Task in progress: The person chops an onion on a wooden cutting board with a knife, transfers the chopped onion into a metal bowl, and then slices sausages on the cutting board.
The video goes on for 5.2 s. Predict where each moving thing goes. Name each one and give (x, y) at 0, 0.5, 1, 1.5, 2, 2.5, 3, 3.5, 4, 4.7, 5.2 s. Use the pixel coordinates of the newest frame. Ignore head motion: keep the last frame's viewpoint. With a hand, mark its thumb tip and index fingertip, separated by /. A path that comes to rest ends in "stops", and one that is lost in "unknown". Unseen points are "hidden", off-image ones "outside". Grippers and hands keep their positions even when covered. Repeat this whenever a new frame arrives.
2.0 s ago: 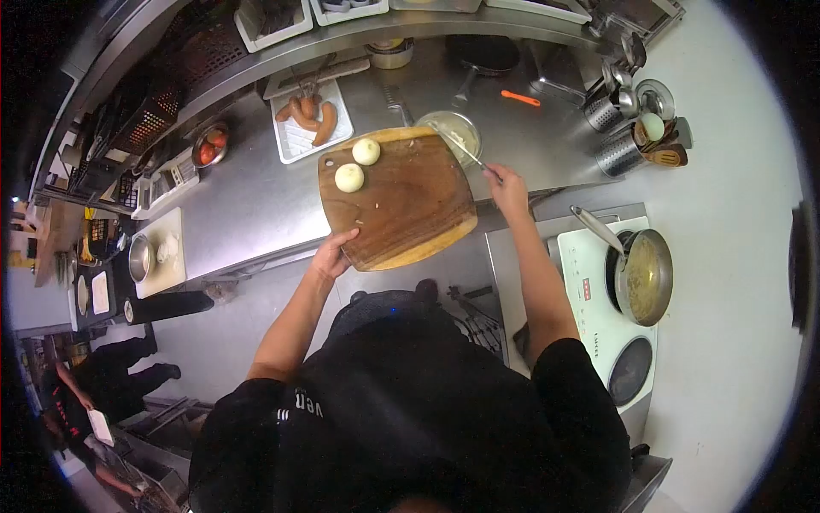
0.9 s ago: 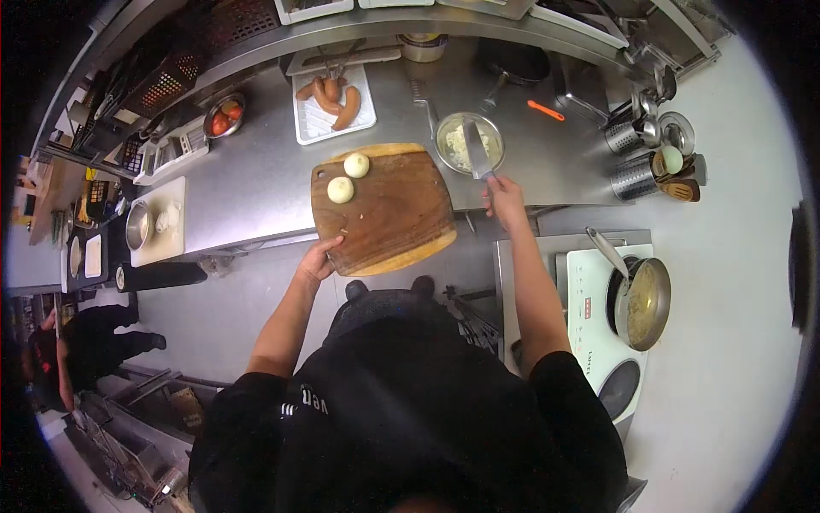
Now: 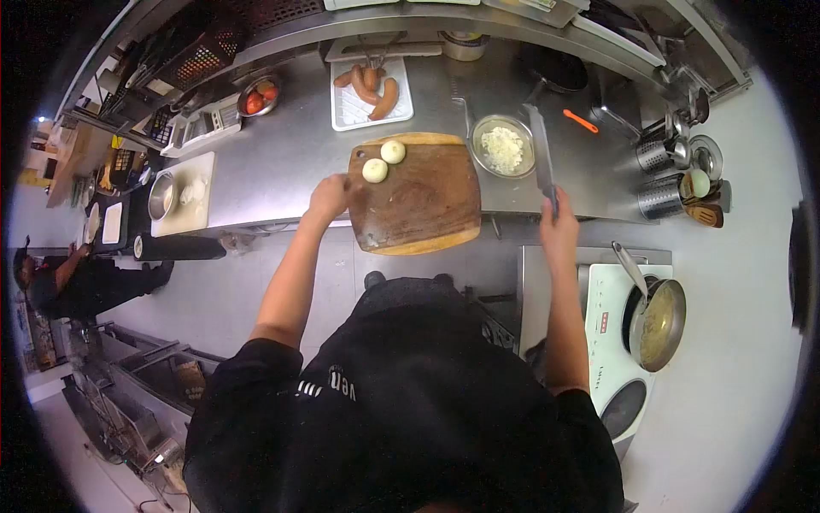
kitchen knife: (543, 164) (498, 176) (460, 187) (451, 187) (452, 188) (446, 180) (481, 166) (482, 171) (479, 170) (461, 195) (462, 198)
peeled onion, first piece: (393, 151) (393, 151) (440, 182) (440, 182) (440, 179) (462, 184) (462, 184) (462, 184) (435, 177) (441, 182) (439, 182)
peeled onion half: hidden hidden hidden hidden hidden (436, 181) (425, 177) (413, 165) (399, 167) stops
left hand: (359, 189)/(344, 196) (388, 143)/(387, 135) (435, 180)/(429, 180) (439, 179)/(435, 179) (442, 178)/(434, 179) (440, 182)/(433, 184) (413, 174)/(429, 170) (419, 179)/(420, 156) (439, 178)/(433, 166) (435, 188)/(443, 176) (431, 187)/(441, 177)
right hand: (549, 200)/(559, 187) (499, 209)/(509, 205) (465, 212)/(473, 219) (458, 214)/(468, 219) (456, 212)/(466, 220) (446, 202)/(457, 209) (483, 192)/(494, 195) (483, 198)/(493, 201) (482, 198)/(492, 191) (468, 216)/(475, 219) (469, 215)/(475, 218)

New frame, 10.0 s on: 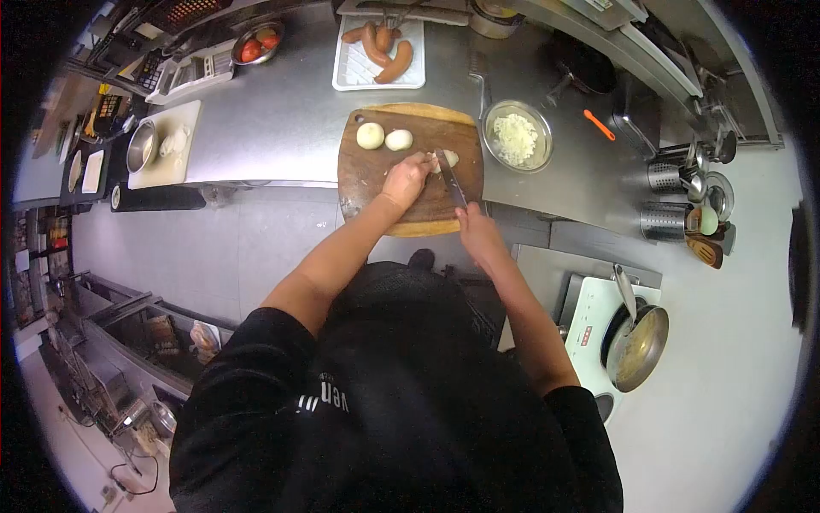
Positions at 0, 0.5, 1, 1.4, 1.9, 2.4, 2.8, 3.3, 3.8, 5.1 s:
kitchen knife: (451, 182) (451, 183) (447, 186) (448, 184) (449, 181) (447, 182) (482, 185) (459, 175) stops
left hand: (429, 168)/(435, 162) (427, 169)/(434, 163) (427, 171)/(432, 166) (427, 170)/(431, 163) (427, 170)/(432, 162) (429, 171)/(431, 167) (440, 163)/(473, 159) (440, 173)/(429, 145) (441, 171)/(445, 155) (438, 170)/(446, 159)
right hand: (460, 210)/(466, 218) (461, 212)/(468, 219) (453, 210)/(463, 217) (456, 211)/(464, 218) (456, 209)/(464, 214) (448, 204)/(456, 212) (487, 213)/(490, 222) (462, 200)/(467, 207) (462, 203)/(465, 212) (460, 207)/(462, 218)

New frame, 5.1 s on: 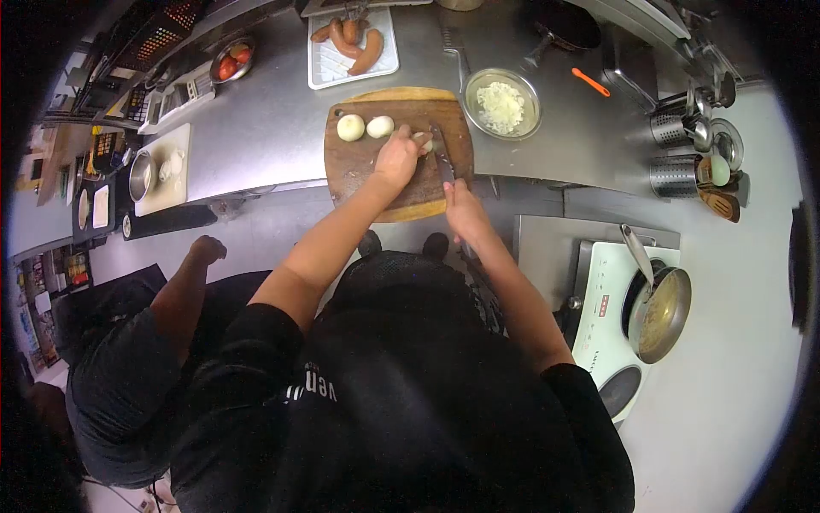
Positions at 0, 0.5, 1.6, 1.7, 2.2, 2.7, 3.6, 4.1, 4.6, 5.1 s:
kitchen knife: (443, 156) (457, 154) (457, 152) (463, 147) (464, 155) (450, 146) (440, 133) (438, 132) (437, 139) (440, 143)
left hand: (422, 150)/(428, 138) (434, 147)/(434, 133) (428, 150)/(420, 125) (428, 150)/(421, 126) (437, 147)/(426, 111) (427, 142)/(424, 128) (423, 144)/(419, 129) stops
right hand: (447, 184)/(453, 195) (463, 180)/(462, 194) (459, 179)/(469, 183) (465, 178)/(474, 181) (471, 184)/(480, 193) (458, 171)/(472, 176) (445, 156)/(458, 161) (444, 160)/(456, 166) (443, 164)/(455, 171) (447, 171)/(462, 177)

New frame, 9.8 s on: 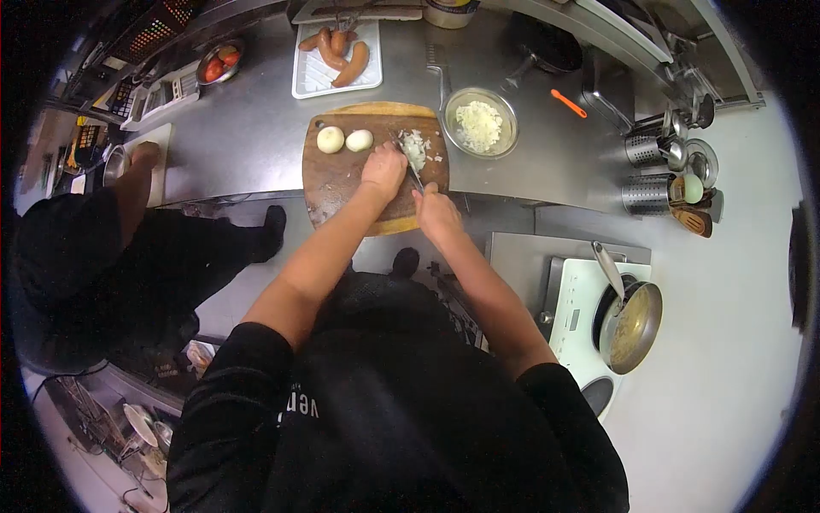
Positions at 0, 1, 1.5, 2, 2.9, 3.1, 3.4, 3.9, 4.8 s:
peeled onion half: (359, 140) (359, 140) (359, 140) (359, 140) (388, 161) stops

